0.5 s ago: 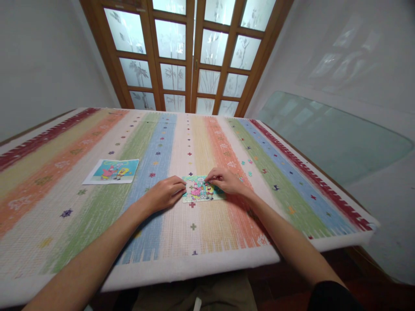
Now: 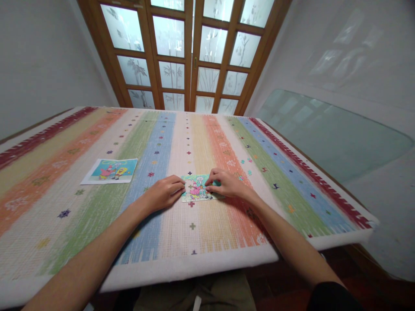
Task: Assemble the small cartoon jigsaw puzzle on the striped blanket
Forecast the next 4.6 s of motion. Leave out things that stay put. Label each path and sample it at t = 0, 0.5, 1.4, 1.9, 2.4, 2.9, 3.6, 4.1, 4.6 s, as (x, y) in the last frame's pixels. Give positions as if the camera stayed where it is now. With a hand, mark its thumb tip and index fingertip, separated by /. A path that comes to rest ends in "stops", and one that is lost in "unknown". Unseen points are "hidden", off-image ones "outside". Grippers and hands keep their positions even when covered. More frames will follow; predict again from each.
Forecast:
small teal jigsaw piece: (205, 186) (203, 185) (192, 186) (192, 185) hidden hidden hidden hidden hidden
small teal jigsaw piece: (250, 160) (250, 160) (250, 160) (250, 160) (249, 159) (249, 159) (235, 163) (207, 176) (205, 181)
right hand: (207, 189)/(206, 191) (204, 188)/(204, 188) (193, 190)/(192, 189) (192, 189)/(192, 190) (236, 162)/(233, 160) (251, 163)/(246, 159) (234, 163)/(234, 164) (207, 179)/(205, 178) (206, 183)/(204, 184)

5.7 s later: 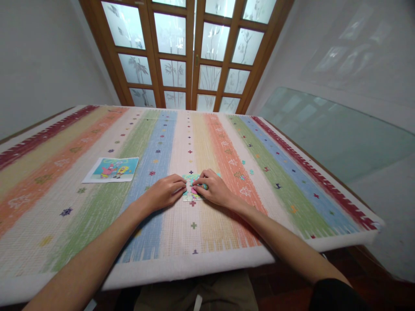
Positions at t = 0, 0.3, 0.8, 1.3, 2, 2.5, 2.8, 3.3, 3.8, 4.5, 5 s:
small teal jigsaw piece: (241, 176) (241, 176) (241, 176) (241, 176) (239, 177) (237, 179) (217, 182) (201, 186) (192, 186) stops
right hand: (194, 188)/(192, 189) (194, 188)/(193, 188) (194, 185)/(193, 185) (240, 166)/(241, 168) (235, 179)/(242, 179) (235, 182)/(239, 178) (219, 183)/(222, 182) (201, 188)/(199, 190) (197, 193)/(191, 191) stops

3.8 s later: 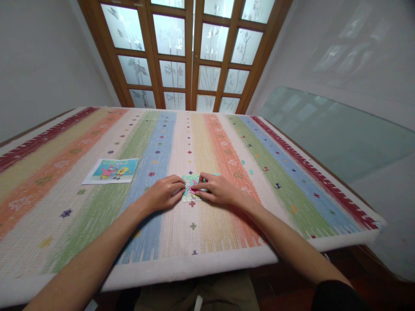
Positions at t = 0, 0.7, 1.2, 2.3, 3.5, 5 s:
small teal jigsaw piece: (243, 162) (243, 162) (243, 162) hidden (227, 172) (205, 187)
right hand: (196, 193)/(191, 191) (194, 194)/(190, 190) (195, 194)/(190, 190) (237, 158)/(232, 157) (228, 171)/(228, 171) (210, 191)/(205, 192)

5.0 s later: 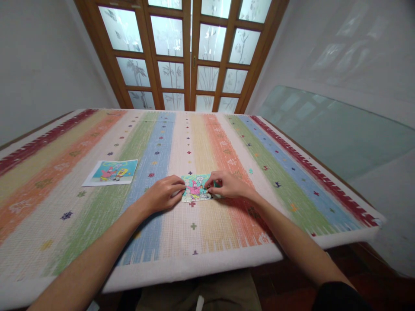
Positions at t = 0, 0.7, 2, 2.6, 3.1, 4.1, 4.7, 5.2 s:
small teal jigsaw piece: (204, 187) (195, 187) hidden hidden hidden hidden hidden hidden
small teal jigsaw piece: (250, 171) (250, 171) (250, 171) (251, 170) (242, 171) (205, 188) (196, 189) hidden
right hand: (210, 191)/(205, 192) (201, 194)/(195, 197) (208, 180)/(199, 179) (250, 170)/(251, 170) (240, 171)/(243, 171) (205, 191)/(205, 191) (201, 203)/(195, 195) (192, 204)/(186, 192)

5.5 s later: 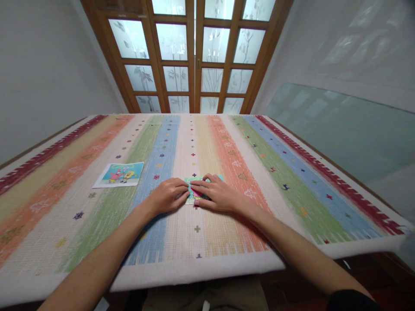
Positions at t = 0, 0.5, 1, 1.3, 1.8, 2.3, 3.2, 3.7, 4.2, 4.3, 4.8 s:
left hand: (189, 193)/(191, 196) (189, 193)/(190, 196) (191, 195)/(193, 191) (189, 196)/(193, 187) (188, 194)/(193, 182) (187, 195)/(188, 176) (189, 194)/(187, 168) stops
right hand: (194, 205)/(188, 192) (200, 197)/(193, 183) (223, 199)/(214, 179) (220, 196)/(212, 178) (217, 193)/(213, 176) (221, 196)/(217, 173) (218, 194)/(213, 175) (223, 197)/(218, 172) stops

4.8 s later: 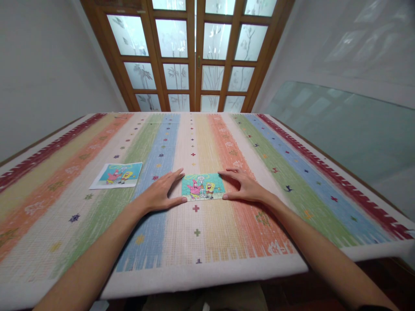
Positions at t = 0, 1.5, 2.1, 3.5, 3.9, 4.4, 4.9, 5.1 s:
cartoon reference picture sheet: (117, 175) (119, 174) (181, 146) (200, 159) stops
left hand: (184, 199)/(184, 170) (113, 173)/(98, 167) (162, 148)/(162, 145) (183, 163)/(186, 163) (186, 165)/(186, 163) (186, 166)/(186, 164) (180, 163)/(174, 173) (180, 175)/(171, 186)
right hand: (223, 198)/(218, 174) (222, 190)/(217, 174) (221, 191)/(217, 174) (217, 188)/(216, 170) (216, 189)/(216, 168) (216, 191)/(213, 170) (218, 187)/(214, 169) (217, 186)/(214, 171)

